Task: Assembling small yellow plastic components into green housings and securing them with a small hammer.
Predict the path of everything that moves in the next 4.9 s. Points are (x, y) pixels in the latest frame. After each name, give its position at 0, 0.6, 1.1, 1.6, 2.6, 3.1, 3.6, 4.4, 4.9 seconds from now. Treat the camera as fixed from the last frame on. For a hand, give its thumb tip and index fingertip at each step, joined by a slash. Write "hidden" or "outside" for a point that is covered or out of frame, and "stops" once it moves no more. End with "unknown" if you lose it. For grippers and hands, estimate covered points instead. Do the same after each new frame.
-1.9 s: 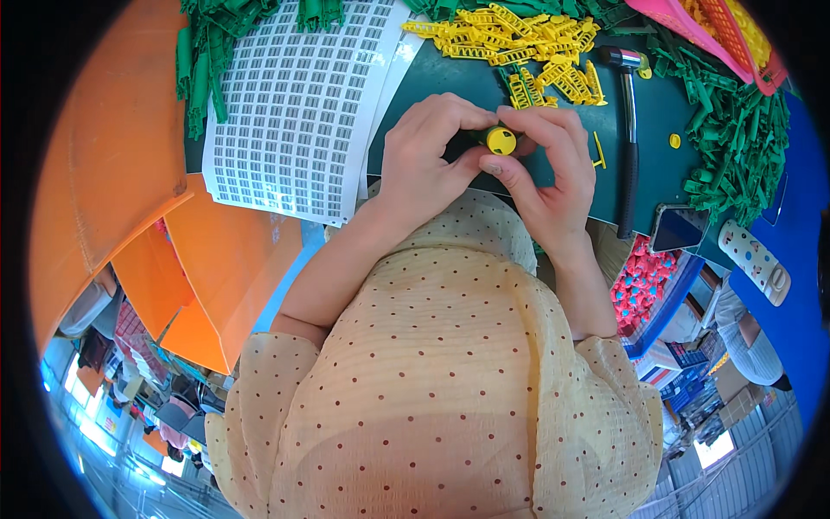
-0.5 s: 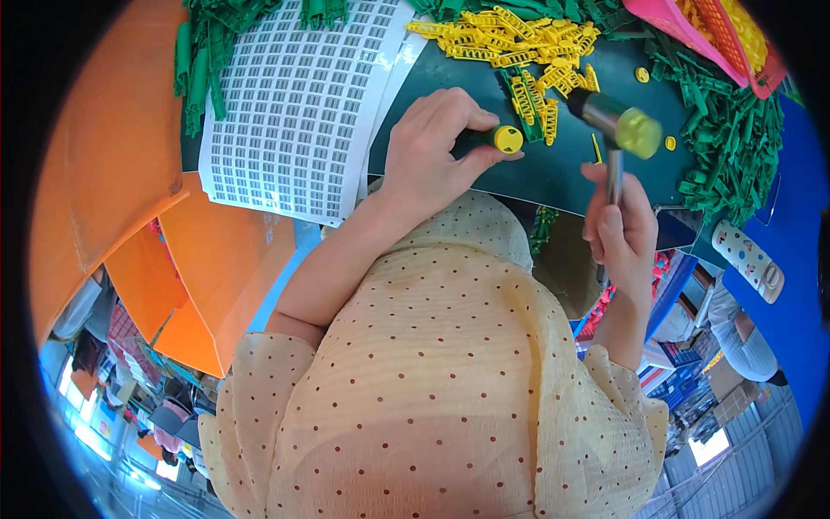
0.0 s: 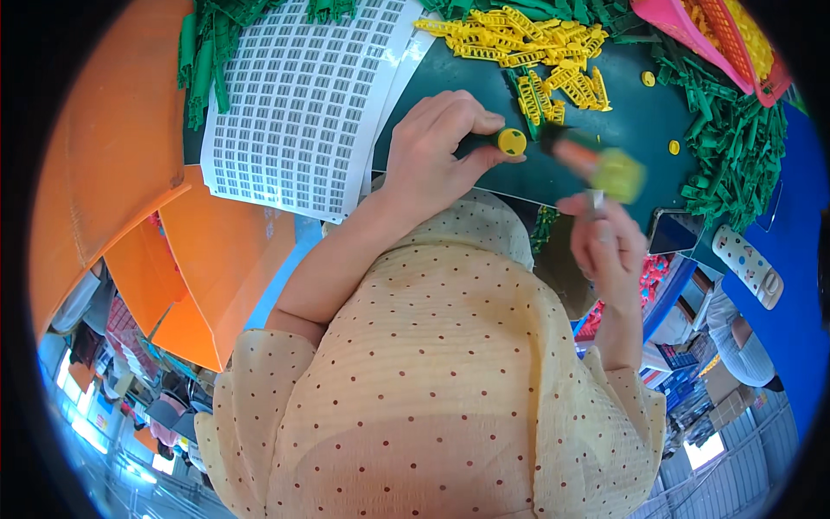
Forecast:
small hammer: (597, 208) (637, 133) (633, 141) stops
green housing with yellow cap: (508, 141) (507, 144) (585, 242) hidden hidden hidden hidden hidden hidden
green housing half with yellow insert: (527, 101) (527, 101) (527, 101) (534, 103) (524, 137) (500, 137) (490, 131) (481, 142) (494, 115)
green housing half: hidden hidden hidden hidden hidden hidden (703, 133) (536, 104) (512, 118)
left hand: (495, 145)/(492, 128) (513, 170)/(501, 145) (510, 178)/(507, 154) (482, 145)/(482, 134) (487, 147)/(518, 142) (485, 151)/(482, 112) (475, 141)/(468, 102) (468, 138)/(467, 96) (459, 121)/(452, 88)
right hand: (593, 227)/(559, 204) (631, 138)/(640, 125) (582, 236)/(591, 210) (525, 138)/(541, 122) (517, 170)/(512, 162) (679, 122)/(700, 124) (691, 140)/(703, 147) (547, 154)/(535, 118) (515, 153)/(524, 103)

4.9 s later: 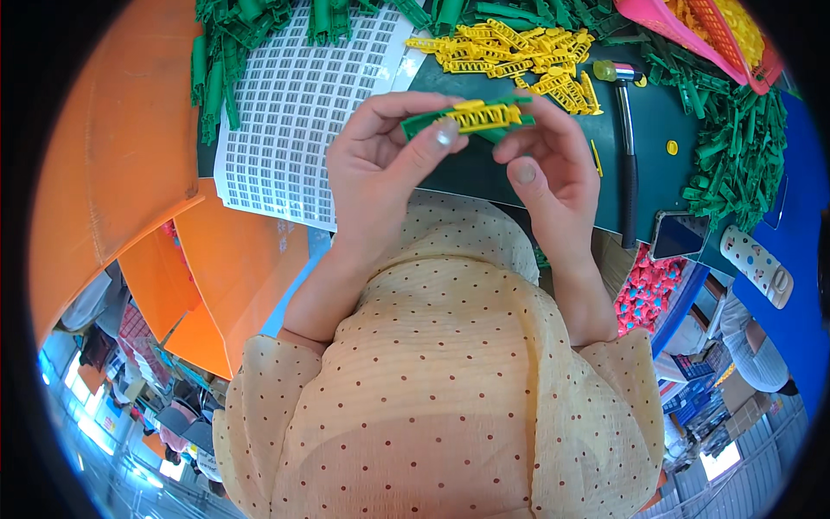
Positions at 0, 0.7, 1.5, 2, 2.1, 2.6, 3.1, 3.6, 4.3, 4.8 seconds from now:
green housing half with yellow insert: (467, 121) (487, 136) (464, 155) (432, 115) (436, 119) (459, 156) (447, 116) (449, 130) (395, 103) (447, 140)
green housing half: (499, 126) (501, 111) (492, 147) (503, 139) (499, 143) (498, 126) (462, 93) (452, 114) (468, 153) (489, 127)
left hand: (446, 131)/(439, 100) (490, 169)/(484, 118) (471, 164)/(475, 113) (431, 119)/(433, 109) (431, 122)/(433, 110) (456, 168)/(472, 127) (441, 125)/(456, 99) (454, 130)/(466, 105) (375, 100)/(389, 67) (442, 138)/(461, 112)
right hand: (503, 160)/(511, 111) (501, 154)/(518, 98) (505, 173)/(503, 145) (516, 155)/(520, 130) (501, 151)/(498, 123) (527, 138)/(515, 110) (511, 136)/(511, 110) (487, 141)/(497, 118) (471, 168)/(484, 148) (509, 138)/(489, 119)

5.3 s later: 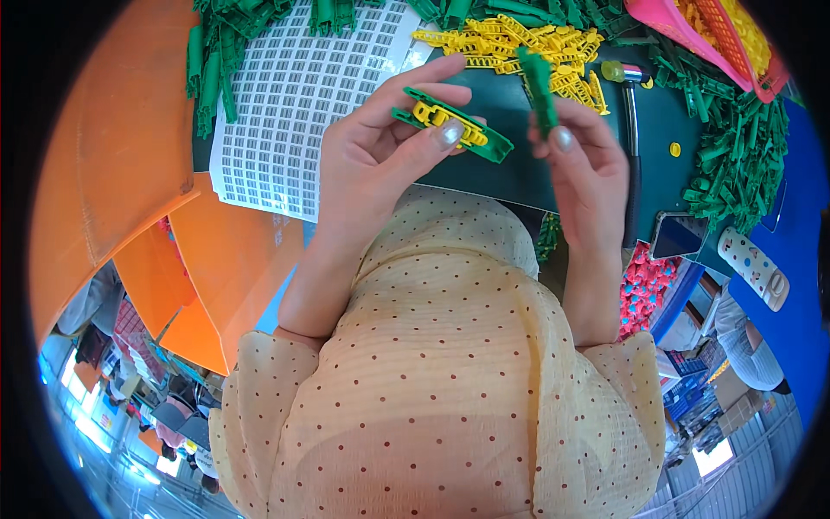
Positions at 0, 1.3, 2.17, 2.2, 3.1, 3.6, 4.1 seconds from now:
green housing half: (539, 95) (504, 116) (466, 123) (466, 123) (469, 123) (479, 117) (473, 117)
left hand: (451, 126)/(467, 95) (455, 152)/(454, 104) (455, 145)/(449, 90) (456, 145)/(450, 90) (459, 142)/(450, 101) (464, 138)/(454, 93) (467, 140)/(457, 95)
right hand: (543, 141)/(533, 109) (514, 161)/(529, 114) (488, 169)/(494, 128) (487, 169)/(494, 128) (480, 170)/(495, 139) (488, 164)/(506, 131) (481, 166)/(498, 136)

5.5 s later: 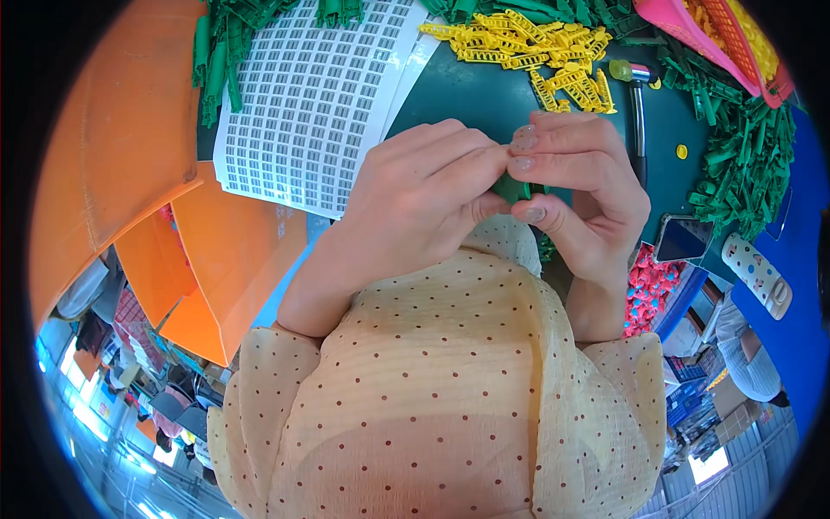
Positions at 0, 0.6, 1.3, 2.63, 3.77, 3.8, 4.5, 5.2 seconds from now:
small hammer: (639, 143) (639, 143) (639, 143) hidden (641, 142) (642, 143) (629, 192) (667, 150)
green housing half with yellow insert: (511, 189) (514, 178) (483, 139) (508, 142) stops
green housing half: (517, 184) (514, 169) (484, 135) (508, 138) stops
round yellow cap: (682, 152) (682, 152) (682, 152) (515, 139) stops
left hand: (497, 206)/(500, 172) (500, 201)/(501, 147) (495, 154)/(508, 121) (501, 153)/(512, 122) (508, 153)/(522, 127) stops
right hand: (509, 208)/(517, 162) (516, 190)/(535, 154) (679, 155)/(693, 151) (518, 157)/(524, 129) (635, 146)/(656, 138) (635, 145)/(652, 139) (610, 223)/(604, 168) (658, 161)/(668, 140)

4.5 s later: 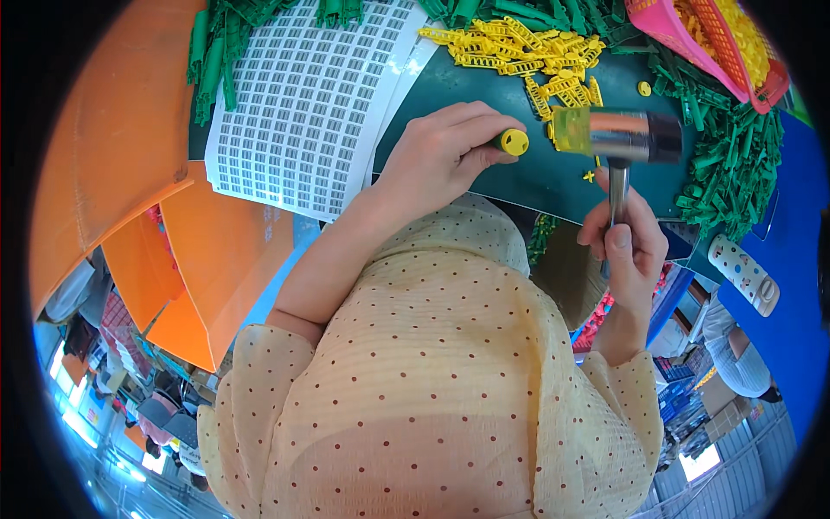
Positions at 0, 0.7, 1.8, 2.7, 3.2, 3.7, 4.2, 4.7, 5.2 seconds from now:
small hammer: (619, 195) (655, 154) (628, 147) stops
green housing half with yellow insert: (504, 141) (499, 143) (570, 232) hidden hidden hidden hidden hidden hidden
green housing half: (504, 138) (499, 139) (570, 232) hidden hidden hidden hidden hidden hidden
green housing half: hidden hidden hidden outside (429, 1) (484, 127) (471, 130) stops
yellow ladder-shaped insert: (552, 132) (552, 132) (552, 132) (552, 132) (552, 132) (552, 132) (552, 120) (486, 117) (477, 131)
left hand: (502, 156)/(518, 128) (502, 158)/(516, 132) (500, 149)/(509, 134) (428, 96)/(429, 84) outside (460, 138)/(466, 127) (418, 120)/(417, 108) (456, 135)/(457, 111) (459, 133)/(460, 123)
right hand: (600, 225)/(594, 172) (646, 165)/(655, 144) (624, 203)/(629, 179) (648, 109)/(655, 112) (641, 111)/(644, 98) (595, 110)/(597, 99) (541, 111)/(549, 108) (486, 138)/(488, 91) (474, 159)/(479, 120)

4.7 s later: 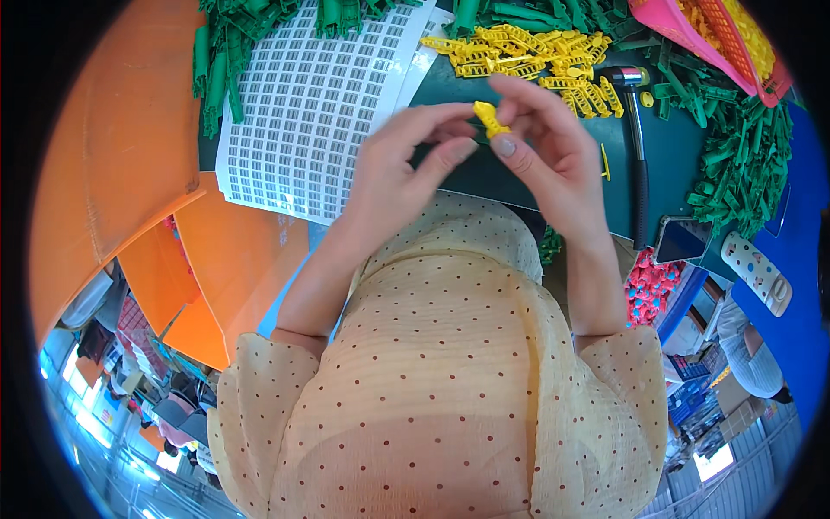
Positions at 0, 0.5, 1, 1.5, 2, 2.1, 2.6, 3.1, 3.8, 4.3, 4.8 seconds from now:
green housing half: (469, 134) (469, 134) (469, 134) (469, 134) (469, 135) (468, 136) (467, 135) (474, 136) (472, 135) (483, 135) (496, 158)
yellow ladder-shaped insert: (492, 122) (483, 137) (493, 129) (483, 150) (479, 133) (476, 135) (473, 136) (481, 134) (474, 133) (487, 133) (503, 158)
left hand: (463, 139)/(464, 115) (465, 139)/(466, 128) (486, 163)/(482, 124) (472, 163)/(481, 129) (464, 148)/(473, 111) (463, 148)/(472, 104) (461, 145)/(468, 100) (454, 146)/(466, 129) (456, 146)/(460, 121) (452, 144)/(465, 131) (464, 162)/(452, 87)
right hand: (493, 142)/(494, 94) (481, 164)/(485, 125) (493, 139)/(499, 100) (504, 167)/(499, 141) (497, 147)/(486, 122) (495, 147)/(484, 122) (492, 147)/(481, 125) (495, 141)/(488, 123) (490, 144)/(489, 131) (489, 141)/(488, 125) (499, 187)/(511, 152)

